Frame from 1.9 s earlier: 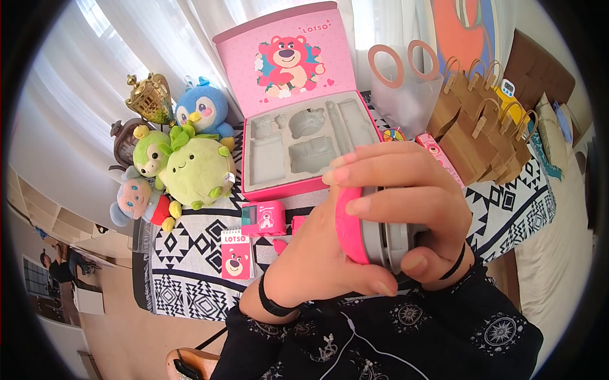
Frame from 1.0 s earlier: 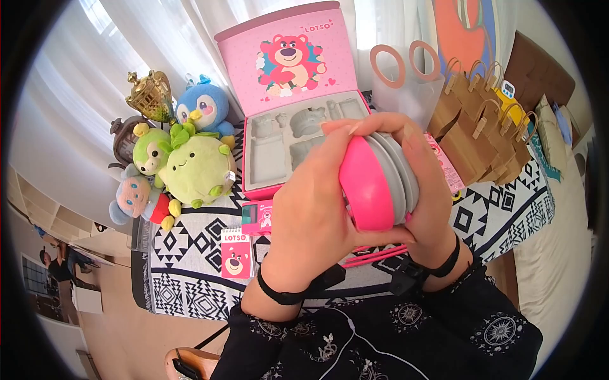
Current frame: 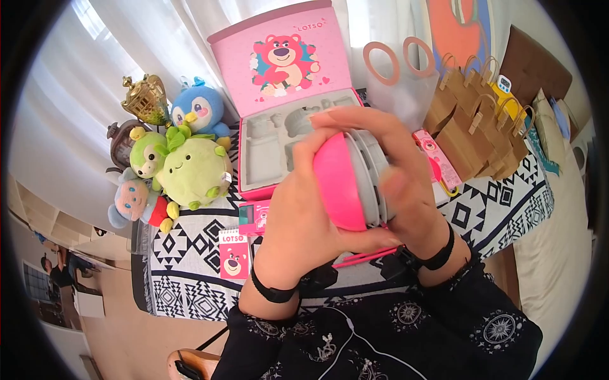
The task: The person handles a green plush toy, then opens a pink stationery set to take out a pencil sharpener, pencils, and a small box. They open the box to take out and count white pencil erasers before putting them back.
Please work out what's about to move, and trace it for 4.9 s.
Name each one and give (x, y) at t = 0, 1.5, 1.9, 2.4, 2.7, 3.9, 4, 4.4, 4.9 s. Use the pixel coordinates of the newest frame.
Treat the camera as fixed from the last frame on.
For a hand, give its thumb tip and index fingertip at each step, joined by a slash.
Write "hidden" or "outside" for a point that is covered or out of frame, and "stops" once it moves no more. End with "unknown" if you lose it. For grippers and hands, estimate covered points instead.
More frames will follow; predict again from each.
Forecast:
round pink and gray mini desk vacuum body: (350, 180) (347, 206) (352, 224) (341, 226) (340, 228) (350, 212) (348, 210) (345, 200) (351, 202)
left hand: (385, 237)/(331, 129) (283, 239)/(341, 157) (355, 275)/(350, 161) (337, 276)/(342, 167) (297, 263)/(330, 171) (389, 292)/(303, 147) (386, 285)/(298, 145) (379, 245)/(294, 135) (392, 260)/(291, 133)
right hand: (383, 172)/(339, 109) (351, 270)/(350, 136) (354, 268)/(337, 168) (338, 266)/(319, 169) (331, 262)/(331, 166) (341, 290)/(336, 147) (342, 293)/(332, 142) (357, 306)/(333, 122) (366, 305)/(340, 114)

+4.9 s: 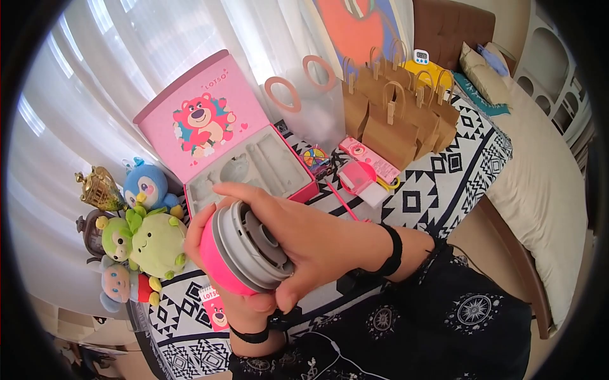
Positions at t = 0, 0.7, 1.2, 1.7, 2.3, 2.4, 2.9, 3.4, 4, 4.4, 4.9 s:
round pink and gray mini desk vacuum body: (245, 250) (252, 286) (268, 273) (264, 272) (269, 275) (268, 275) (269, 273) (267, 273) (251, 275) (268, 281) (268, 285)
round pink vacuum cover: (358, 176) (358, 176) (358, 176) (358, 176) (357, 179) (357, 178) (342, 191) (289, 268) (265, 276) (279, 282) (277, 287)
clear plastic packet with white label: (367, 188) (367, 188) (363, 191) (326, 232) (325, 252) stops
left hand: (271, 290)/(199, 205) (292, 357)/(201, 223) (260, 290)/(258, 238) (256, 289)/(259, 246) (265, 296)/(261, 247) (265, 296)/(261, 247) (266, 294)/(262, 246) (265, 293)/(259, 246) (238, 280)/(263, 245) (246, 271)/(282, 251) (247, 269)/(285, 253)
right hand: (285, 325)/(223, 180) (383, 162)/(390, 152) (371, 183)/(373, 173) (347, 219)/(342, 208) (357, 196)/(366, 164) (355, 196)/(363, 163) (339, 209)/(349, 163) (301, 286)/(262, 250) (269, 293)/(240, 266) (278, 297)/(255, 276) (281, 308)/(254, 284)

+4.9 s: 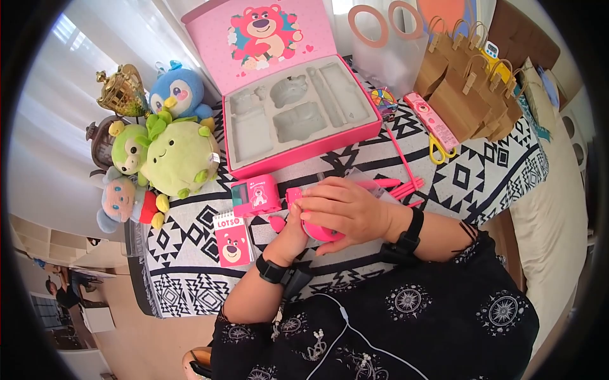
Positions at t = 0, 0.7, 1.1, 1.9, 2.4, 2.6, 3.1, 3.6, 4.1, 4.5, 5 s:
round pink and gray mini desk vacuum body: (310, 222) (312, 204) (319, 201) (322, 196) (311, 189) (321, 191) (331, 156) (323, 92) (294, 88) stops
round pink vacuum cover: (325, 226) (329, 205) (333, 197) (338, 190) hidden hidden hidden hidden hidden hidden hidden
left hand: (290, 198)/(332, 190) (320, 226)/(319, 179) (347, 231)/(306, 174) (336, 220)/(295, 169) (332, 207)/(284, 171) (334, 210)/(297, 170) (342, 186)/(329, 128) (335, 113)/(323, 67) (298, 105)/(302, 74) (318, 95)/(297, 77) (330, 116)/(301, 91)
right hand: (320, 253)/(304, 216) (318, 241)/(316, 181) (332, 197)/(317, 171) (328, 198)/(318, 164) (329, 189)/(323, 153) (331, 188)/(321, 157) (352, 155)/(338, 132) (367, 127)/(372, 111) (364, 134)/(374, 112) stops

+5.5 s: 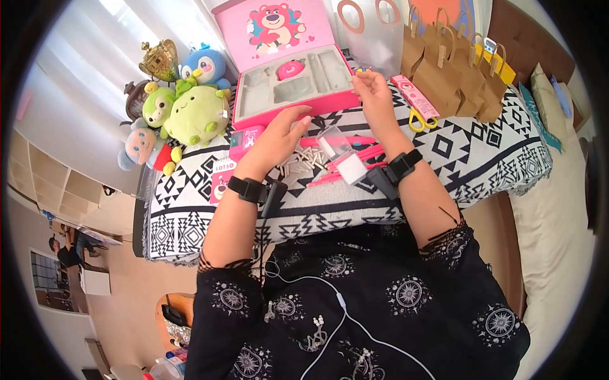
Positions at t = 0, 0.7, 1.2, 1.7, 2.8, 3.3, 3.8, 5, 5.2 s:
clear plastic packet with white label: (344, 158) (343, 157) (366, 106) (357, 114) (349, 118) (348, 119) (358, 114) stops
pink electric eraser pen: (335, 142) (335, 142) (335, 142) (335, 142) (335, 142) (335, 142) (336, 141) (335, 102) (341, 101)
left hand: (310, 121)/(311, 110) (309, 143)/(309, 133) (310, 145)/(309, 136) (302, 138)/(303, 130) (251, 121)/(259, 118) (313, 147)/(313, 142) (309, 153)/(309, 142) (330, 171)/(342, 165) (331, 171)/(343, 166)
right hand: (353, 79)/(356, 76) (334, 134)/(341, 131) (386, 87)/(393, 86) (364, 96)/(367, 90) (359, 101)/(360, 101) (358, 103)/(358, 102) (343, 119)/(347, 119) (350, 104)/(354, 100) (359, 95)/(359, 94)

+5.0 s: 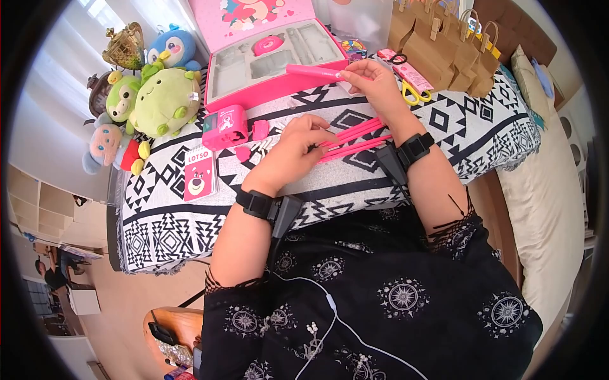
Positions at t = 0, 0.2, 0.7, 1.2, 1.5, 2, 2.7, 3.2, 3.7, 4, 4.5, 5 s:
pink electric eraser pen: (324, 73) (331, 72) (366, 102) (353, 125) (353, 125) (356, 118) (356, 120) (355, 123) (355, 122) (354, 123) (364, 92) (343, 95)
small white eraser refill: hidden hidden hidden (314, 114) (314, 116) (314, 113) (313, 110) (314, 112) (315, 112) (310, 107) (288, 96) (293, 101)
left hand: (323, 150)/(337, 142) (324, 150)/(338, 142) (329, 151)/(328, 146) (313, 122)/(310, 118) (314, 122)/(311, 115) (314, 134)/(309, 133) (304, 114)/(302, 112) (314, 119)/(310, 112) (314, 119)/(310, 113) (303, 113)/(301, 107) (283, 102)/(281, 99) (291, 106)/(289, 102)
right hand: (343, 73)/(345, 70) (353, 64)/(352, 63) (360, 57)/(352, 73) (318, 112)/(321, 119) (319, 113)/(321, 119) (326, 97)/(327, 104) (324, 102)/(326, 108) (323, 107)/(325, 110) (322, 108)/(322, 111) (321, 102)/(320, 113) (371, 55)/(345, 57) (324, 99)/(318, 87)

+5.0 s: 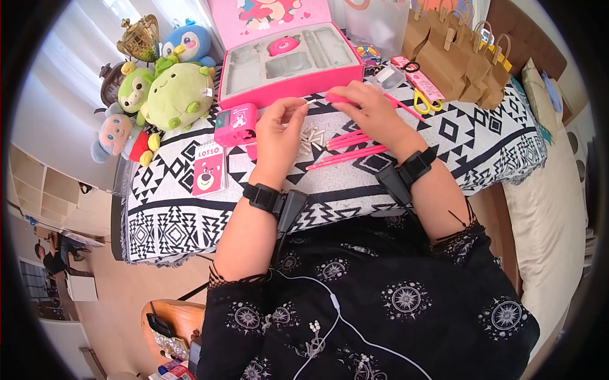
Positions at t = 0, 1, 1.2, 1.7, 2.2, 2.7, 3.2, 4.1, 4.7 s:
pink electric eraser pen: (356, 100) (355, 108) (354, 111) (355, 111) (354, 113) (371, 88) (327, 96) (327, 108) (326, 108)
small white eraser refill: (307, 104) (318, 111) (320, 116) (320, 115) (310, 103) (300, 92) (291, 81) (286, 101) (284, 101)
left hand: (305, 108)/(303, 104) (312, 117)/(311, 113) (317, 121)/(316, 117) (313, 112)/(320, 111) (313, 112)/(317, 113) (320, 126)/(311, 105) (310, 112)/(299, 100) (293, 100)/(289, 92) (303, 107)/(291, 91)
right hand: (338, 103)/(333, 91) (334, 118)/(328, 108) (332, 123)/(326, 112) (332, 122)/(326, 110) (330, 123)/(324, 112) (361, 78)/(360, 65) (334, 108)/(334, 98) (332, 118)/(331, 108) (332, 118)/(331, 108)

